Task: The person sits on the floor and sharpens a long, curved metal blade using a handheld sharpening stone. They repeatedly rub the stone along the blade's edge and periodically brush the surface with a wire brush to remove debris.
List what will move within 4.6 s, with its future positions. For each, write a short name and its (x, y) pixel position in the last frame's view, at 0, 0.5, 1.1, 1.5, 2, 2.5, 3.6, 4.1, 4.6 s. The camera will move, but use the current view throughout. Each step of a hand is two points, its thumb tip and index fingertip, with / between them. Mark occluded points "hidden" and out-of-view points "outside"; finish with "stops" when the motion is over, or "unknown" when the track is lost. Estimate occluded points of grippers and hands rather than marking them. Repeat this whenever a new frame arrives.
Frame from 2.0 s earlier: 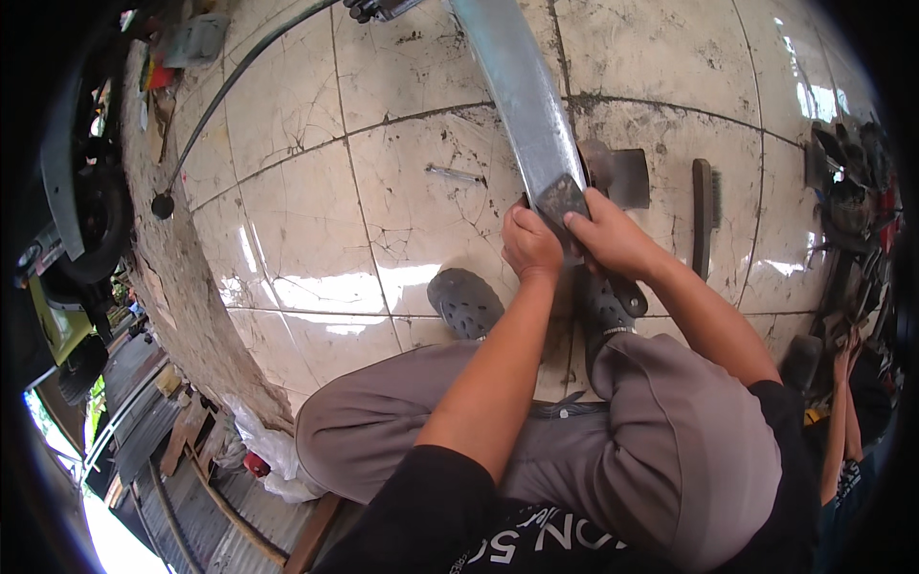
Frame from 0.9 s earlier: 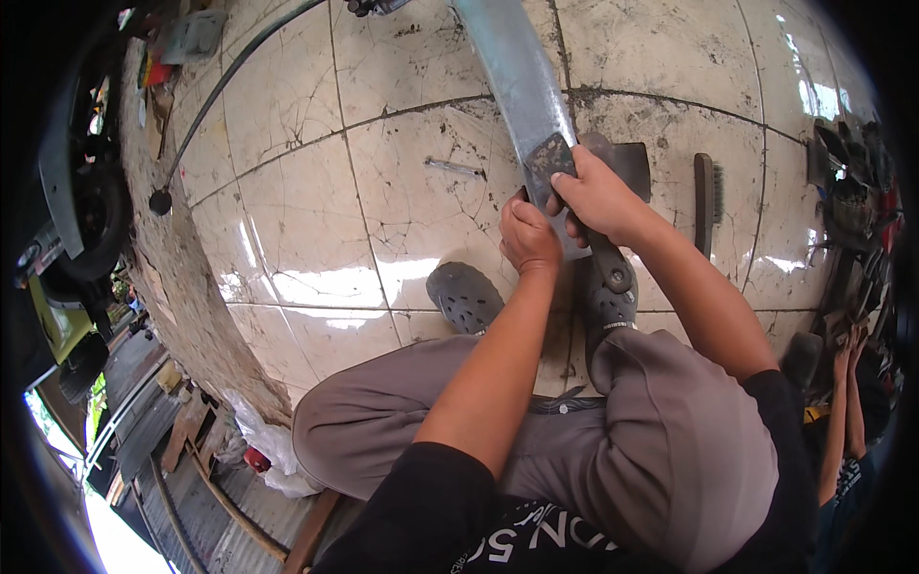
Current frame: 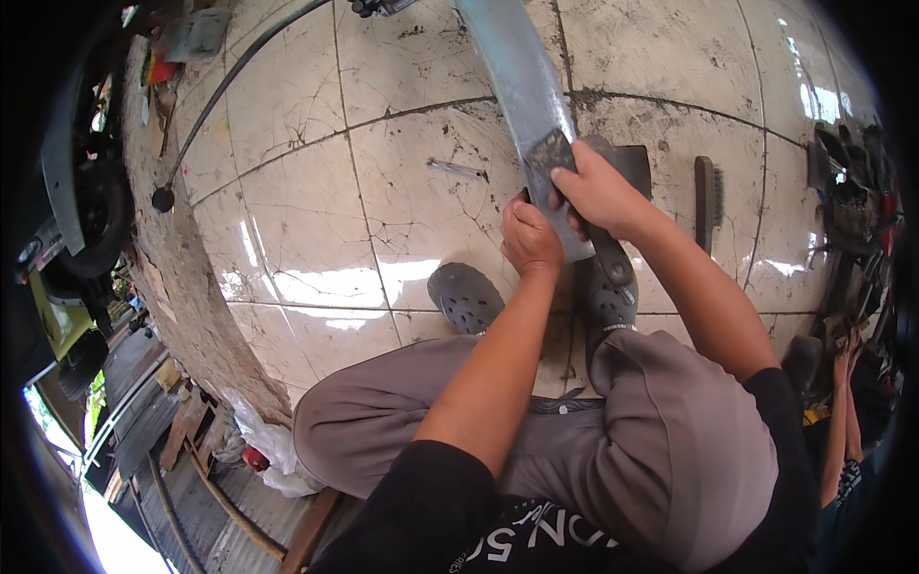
metal scraper with dark handle: (577, 199) (571, 188) (592, 219) (557, 211) (545, 202) (539, 193) (536, 187) (529, 168) (531, 177)
right hand: (556, 176)/(561, 175) (551, 163)/(556, 161) (561, 208)/(581, 164) (556, 220)/(552, 178) (541, 211)/(534, 176) (537, 202)/(531, 166) (529, 185)/(527, 153) (522, 163)/(519, 135) (520, 157)/(519, 130)

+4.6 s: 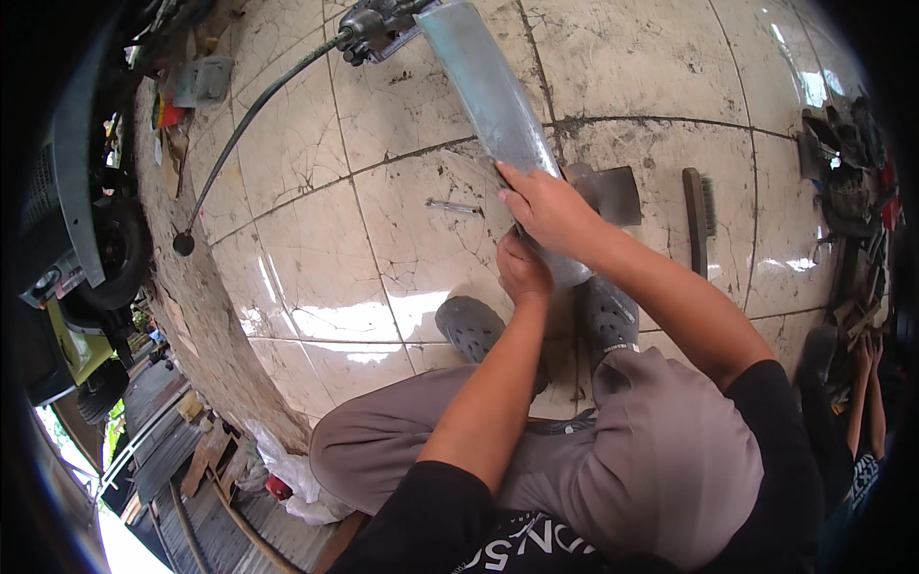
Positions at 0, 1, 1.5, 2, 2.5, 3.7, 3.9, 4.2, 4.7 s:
metal scraper with dark handle: (517, 208) (576, 245) (565, 234) (563, 240) (574, 256) (570, 255) (570, 253) (573, 268) (561, 267)
long curved silver metal piece: (507, 125) (512, 130) (516, 132) (515, 134) (521, 132) (518, 141) stops
left hand: (514, 229)/(524, 221) (512, 233)/(526, 225) (515, 231)/(528, 225) (515, 232)/(527, 225) (515, 230)/(528, 223) (550, 271)/(534, 256) (549, 270)/(534, 258) (546, 268)/(532, 260) (547, 267)/(538, 246)
right hand: (504, 190)/(502, 163) (561, 213)/(565, 230) (552, 204)/(555, 219) (549, 205)/(554, 219) (562, 230)/(568, 243) (561, 234)/(568, 246) (560, 230)/(568, 240) (563, 238)/(571, 244) (578, 269)/(557, 241)

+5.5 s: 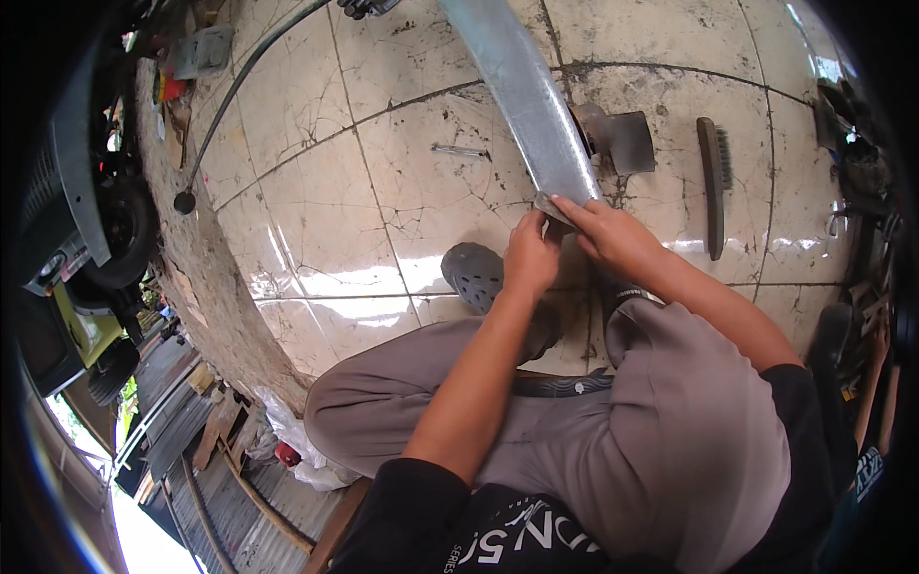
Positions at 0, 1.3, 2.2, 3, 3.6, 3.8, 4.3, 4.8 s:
metal scraper with dark handle: (563, 218) (549, 193) (553, 195) (557, 207) (548, 194) (547, 191) (546, 186) (535, 166)
right hand: (580, 233)/(553, 192) (567, 207)/(543, 166) (567, 209)/(545, 167) (588, 218)/(558, 184) (579, 206)/(552, 169) (572, 200)/(553, 167) (556, 179)/(557, 167) (545, 167)/(549, 153)

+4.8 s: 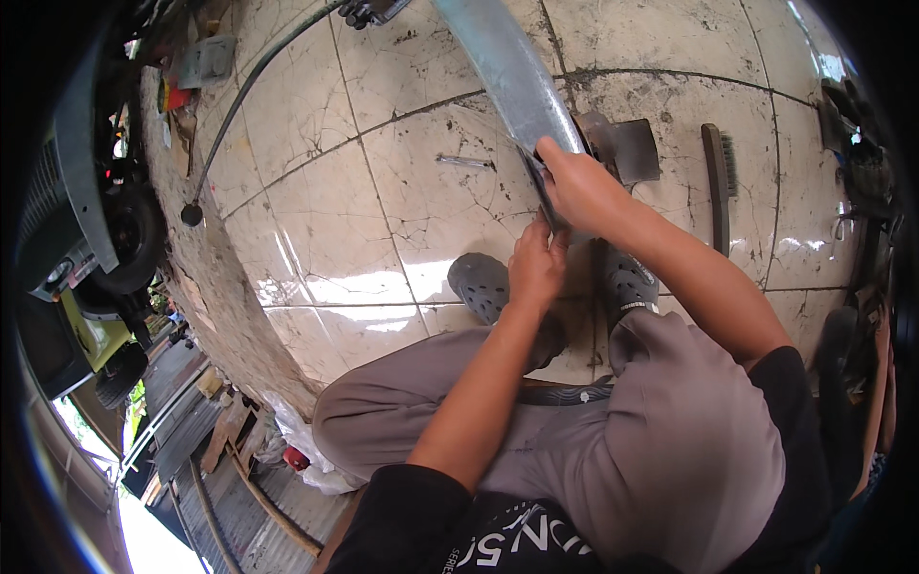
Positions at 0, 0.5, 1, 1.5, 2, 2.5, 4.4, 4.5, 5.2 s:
metal scraper with dark handle: (538, 179) (579, 166) (575, 224) (571, 217) (589, 264) (573, 258) (597, 261) (598, 263) (589, 251)
long curved silver metal piece: (523, 93) (525, 97) (529, 92) (529, 95) (536, 105) stops
left hand: (565, 233)/(548, 207) (569, 233)/(549, 210) (571, 231)/(551, 208) (569, 231)/(557, 214) (574, 244)/(564, 229) stops
right hand: (548, 180)/(552, 165) (555, 155)/(557, 149) (569, 186)/(573, 202) (569, 184)/(572, 198) (600, 241)/(600, 240) (612, 265)/(580, 233) (592, 234)/(596, 247) (594, 238)/(598, 251) (582, 221)/(586, 236)

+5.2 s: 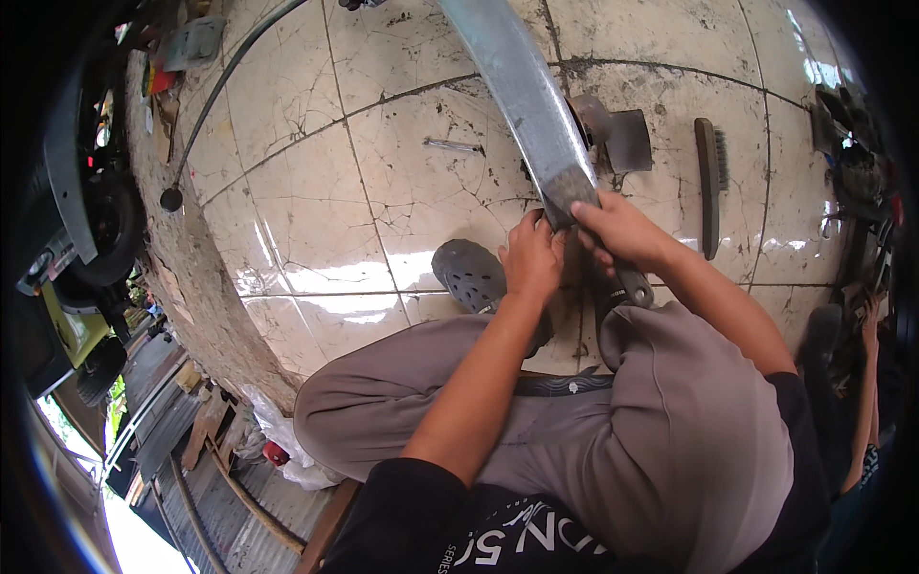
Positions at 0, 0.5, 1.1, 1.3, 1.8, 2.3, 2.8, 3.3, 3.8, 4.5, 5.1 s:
metal scraper with dark handle: (593, 230) (574, 172) (694, 172) stops
wooden wire brush: (709, 184) (709, 184) (709, 184) (718, 170) (708, 176) (678, 221) (559, 105) (601, 172) (524, 74) (609, 69) outside
long curved silver metal piece: (528, 89) (520, 78) (525, 77) (523, 78) (519, 81) (527, 77) (523, 78) (525, 75) (521, 67) stops
right hand: (574, 207)/(577, 222) (545, 147)/(550, 165) (680, 172)/(686, 166) (694, 173)/(703, 157) (702, 184)/(714, 172) (680, 248)/(683, 202) (583, 136)/(564, 95) (625, 201)/(615, 154) (552, 106)/(545, 68) (621, 88)/(619, 72) outside

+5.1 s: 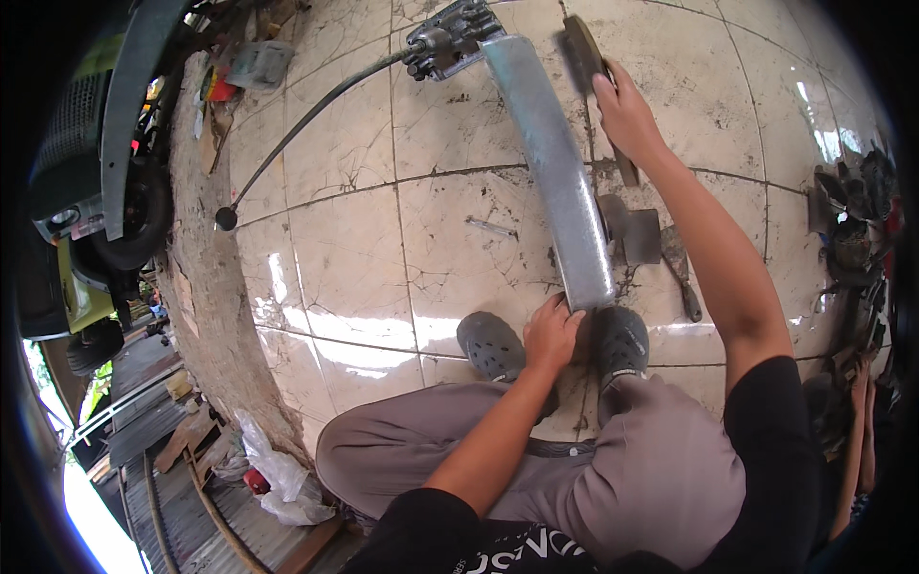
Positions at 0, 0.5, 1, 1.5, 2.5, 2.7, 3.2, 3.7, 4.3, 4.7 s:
wooden wire brush: (600, 95) (590, 98) (628, 119) (620, 133) (614, 228) (568, 183) (587, 259) (583, 212) (693, 175) (695, 185)
left hand: (582, 311)/(573, 299) (583, 311)/(574, 300) (583, 316)/(573, 306) (576, 313)/(567, 304) (578, 316)/(566, 307) (582, 315)/(571, 307) (576, 316)/(567, 306) (576, 315)/(565, 304) (577, 312)/(557, 291) (569, 305)/(546, 289)
right hand: (598, 77)/(605, 63) (586, 84)/(593, 67) (622, 111)/(624, 96) (622, 131)/(624, 113) (613, 222)/(615, 194) (568, 190)/(565, 153) (594, 264)/(589, 224) (596, 228)/(591, 190) (686, 191)/(696, 159) (644, 230)/(650, 199)

